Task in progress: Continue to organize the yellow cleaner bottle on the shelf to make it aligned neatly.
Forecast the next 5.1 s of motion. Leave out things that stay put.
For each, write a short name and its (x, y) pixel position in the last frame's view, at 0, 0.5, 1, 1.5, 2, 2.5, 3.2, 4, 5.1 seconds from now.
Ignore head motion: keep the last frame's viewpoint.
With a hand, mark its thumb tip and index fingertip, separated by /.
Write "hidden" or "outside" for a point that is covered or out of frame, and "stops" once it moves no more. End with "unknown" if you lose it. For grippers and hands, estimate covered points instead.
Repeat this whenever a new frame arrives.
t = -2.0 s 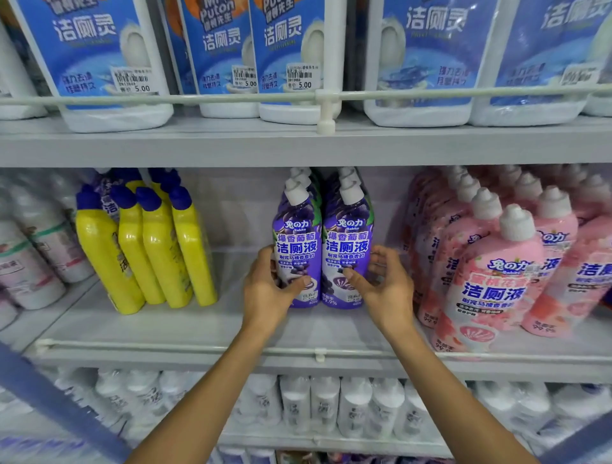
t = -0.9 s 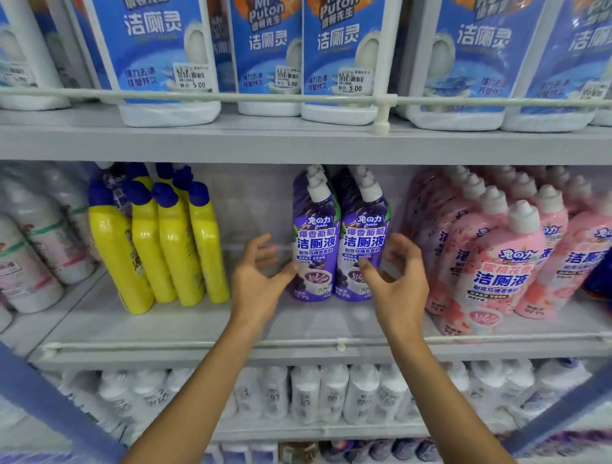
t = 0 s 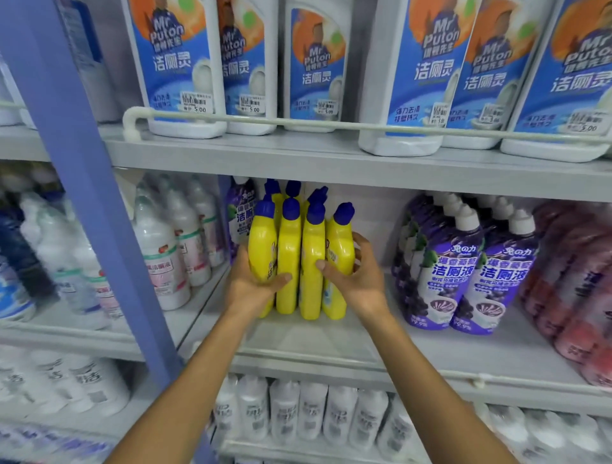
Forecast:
purple cleaner bottle: (241, 215) (241, 215) (243, 212) (242, 231) (259, 271) (374, 288) (459, 302) (464, 294) (461, 292)
yellow bottle with blue cap: (262, 251) (296, 245) stops
yellow bottle with blue cap: (289, 258) (320, 250) (324, 242) stops
yellow bottle with blue cap: (313, 263) (342, 253) (343, 242) stops
yellow bottle with blue cap: (338, 263) (366, 258) (365, 253) (364, 251) (364, 253) (373, 223) (370, 256) (367, 278) (361, 285)
left hand: (291, 275)/(264, 248) (321, 265)/(297, 243) (257, 217)/(244, 215) (249, 221)/(233, 206) (263, 266)/(251, 237) (375, 282)/(369, 251) (373, 216)/(379, 207) (382, 263)/(371, 240) (373, 280)/(365, 264)
right hand: (319, 263)/(345, 234) (346, 253)/(373, 230) (348, 249)/(374, 228) (349, 249)/(373, 227) (348, 251)/(372, 230) (390, 288)/(394, 266) (477, 302)/(486, 278) (452, 291)/(498, 275) (454, 291)/(504, 272)

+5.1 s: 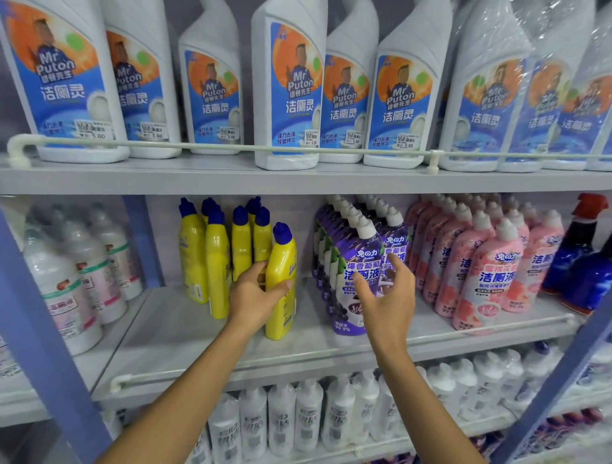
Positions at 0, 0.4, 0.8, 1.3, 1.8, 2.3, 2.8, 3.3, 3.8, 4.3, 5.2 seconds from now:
yellow bottle with blue cap: (218, 266) (219, 264) (210, 271) (165, 278) (168, 284) (164, 292) (205, 286) (229, 280) (228, 274) (217, 272) (168, 287)
yellow bottle with blue cap: (241, 245) (241, 245) (241, 245) (241, 245) (202, 257) (141, 235) (155, 250) stops
yellow bottle with blue cap: (262, 241) (262, 241) (262, 241) (262, 241) (225, 256) (171, 234) (182, 237) stops
yellow bottle with blue cap: (280, 284) (276, 281) (282, 278) (276, 261) (247, 261) (204, 267) (243, 278) (270, 278) (288, 256) (285, 252) (296, 238)
yellow bottle with blue cap: (252, 210) (252, 210) (252, 210) (252, 210) (252, 210) (252, 210) (252, 210) (252, 210) (252, 210) (252, 210) (249, 245)
left hand: (291, 279)/(282, 266) (233, 265)/(214, 258) (217, 273)/(207, 264) (176, 279)/(163, 270) (172, 289)/(162, 275) (169, 298)/(157, 281) (211, 290)/(201, 278) (224, 287)/(221, 273) (229, 278)/(218, 270) (219, 279)/(205, 275) (169, 298)/(153, 285)
right hand: (352, 274)/(384, 254) (256, 274)/(282, 242) (270, 271)/(289, 240) (265, 256)/(276, 228) (234, 257)/(247, 230) (193, 262)/(203, 238) (245, 274)/(244, 245) (276, 282)/(279, 258) (287, 255)/(293, 244) (284, 250)/(291, 241) (241, 241)/(255, 221)

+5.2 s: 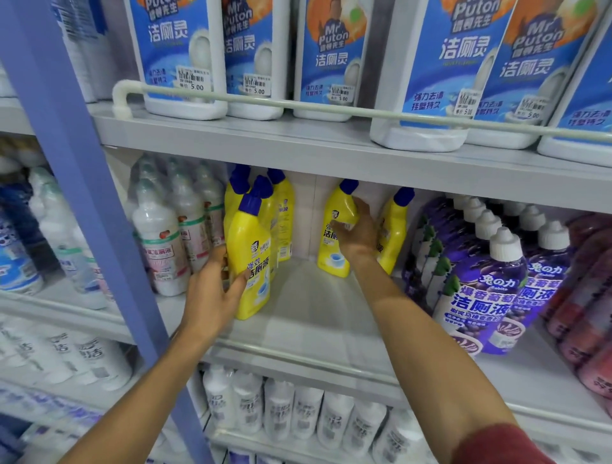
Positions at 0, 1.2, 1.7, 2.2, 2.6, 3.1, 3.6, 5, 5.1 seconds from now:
yellow bottle with blue cap: (249, 258) (278, 268) (269, 258) (284, 258) (321, 251) (341, 240) (349, 235) (342, 226) (340, 225)
yellow bottle with blue cap: (393, 232) (377, 244) (354, 243) (353, 236) (372, 249) (378, 250) (384, 245) (378, 233) (376, 231)
yellow bottle with blue cap: (338, 232) (297, 227) stops
left hand: (248, 270)/(236, 253) (274, 274)/(261, 256) (273, 275)/(262, 255) (276, 278)/(270, 256) (309, 265)/(305, 245) (330, 272)/(321, 254) (340, 266)/(323, 240) (334, 258)/(316, 237) (334, 258)/(314, 237)
right hand: (328, 223)/(349, 203) (369, 251)/(387, 236) (358, 265)/(369, 248) (359, 253)/(368, 237) (372, 263)/(384, 247) (376, 272)/(391, 266) (375, 260)/(395, 251) (359, 254)/(376, 244) (357, 253)/(375, 244)

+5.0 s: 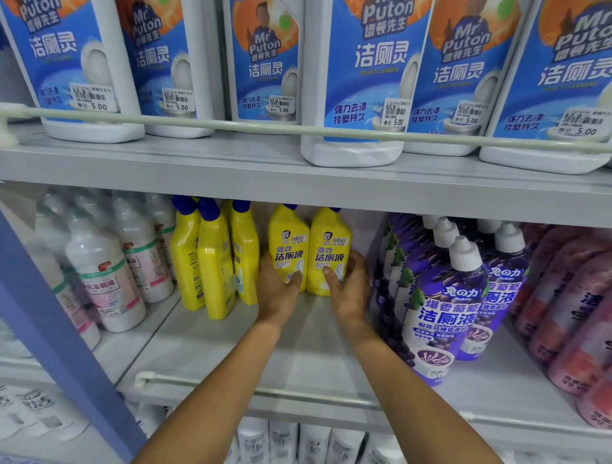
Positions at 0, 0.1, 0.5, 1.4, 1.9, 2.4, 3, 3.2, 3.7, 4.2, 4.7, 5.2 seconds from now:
yellow bottle with blue cap: (288, 248) (286, 247) (288, 246) (237, 244) stops
yellow bottle with blue cap: (215, 262) (215, 262) (215, 262) (215, 262) (173, 269) (209, 327) (241, 311) (245, 303) (262, 274) (271, 265) (269, 265) (262, 265)
yellow bottle with blue cap: (329, 252) (325, 250) (328, 248) (241, 282) (241, 282) (241, 282) (241, 282) (241, 282) (241, 282) (241, 282) hidden hidden
yellow bottle with blue cap: (245, 254) (245, 254) (245, 254) (245, 254) (219, 260) (252, 320) (289, 301) (302, 300) (316, 276) (322, 265) (317, 264) (310, 265)
left hand: (299, 273)/(279, 253) (299, 273)/(277, 253) (293, 272)/(271, 253) (216, 280)/(190, 257) (217, 283)/(207, 264) (254, 331)/(243, 298) (301, 315)/(267, 279) (286, 315)/(265, 279) (289, 287)/(265, 278) (287, 281)/(270, 266) (289, 279)/(278, 254) (281, 280)/(275, 263)
right hand: (325, 268)/(343, 255) (324, 266)/(341, 254) (321, 263)/(340, 250) (239, 263)/(267, 234) (230, 264)/(247, 236) (269, 320)/(294, 279) (314, 306)/(319, 273) (321, 297)/(330, 274) (339, 278)/(342, 255) (327, 258)/(341, 245) (322, 256)/(335, 242) (320, 259)/(333, 246)

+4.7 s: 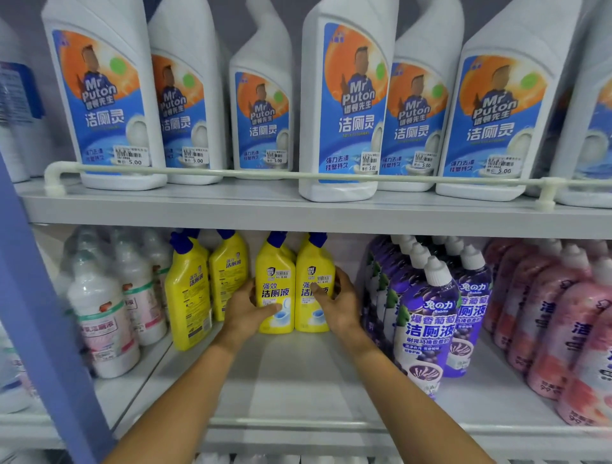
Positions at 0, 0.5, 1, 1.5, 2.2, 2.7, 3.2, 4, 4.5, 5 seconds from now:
yellow bottle with blue cap: (188, 295) (188, 295) (188, 295) (169, 292) (167, 306) (195, 336) (203, 335) (212, 330) (246, 316) (266, 298)
yellow bottle with blue cap: (275, 287) (270, 287) (213, 288) stops
yellow bottle with blue cap: (315, 286) (309, 286) (280, 282) stops
yellow bottle with blue cap: (229, 275) (229, 275) (229, 275) (224, 275) (227, 286) (258, 329) (265, 330) (297, 320) (306, 313) (314, 298)
left hand: (284, 310)/(272, 287) (276, 312)/(269, 296) (205, 307)/(188, 292) (197, 289)/(175, 273) (183, 301)/(174, 283) (230, 321)/(207, 294) (230, 303)/(223, 273) (245, 305)/(231, 303) (272, 329)/(247, 313) (280, 325)/(259, 302)
right hand: (313, 287)/(325, 273) (312, 289)/(323, 276) (280, 313)/(308, 300) (204, 243)/(224, 227) (211, 262)/(224, 248) (259, 293)/(257, 265) (238, 313)/(272, 285) (289, 319)/(311, 283) (313, 313)/(321, 283) (313, 300)/(325, 284)

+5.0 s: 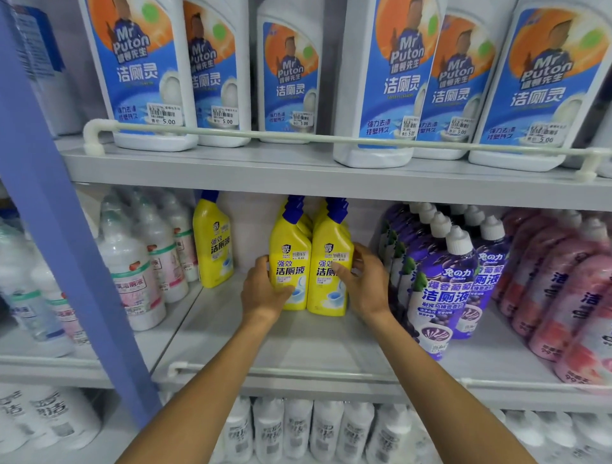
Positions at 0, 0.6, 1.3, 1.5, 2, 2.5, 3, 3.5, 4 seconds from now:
yellow bottle with blue cap: (212, 242) (212, 242) (217, 241) (217, 243) (245, 274) (277, 274) (290, 272) (286, 272) (274, 270)
left hand: (298, 288)/(277, 266) (300, 287)/(279, 266) (221, 230)/(203, 217) (220, 229)/(204, 222) (245, 265)/(237, 242) (279, 292)/(267, 271) (291, 291)/(282, 271) (283, 290)/(276, 272) (284, 289)/(277, 270)

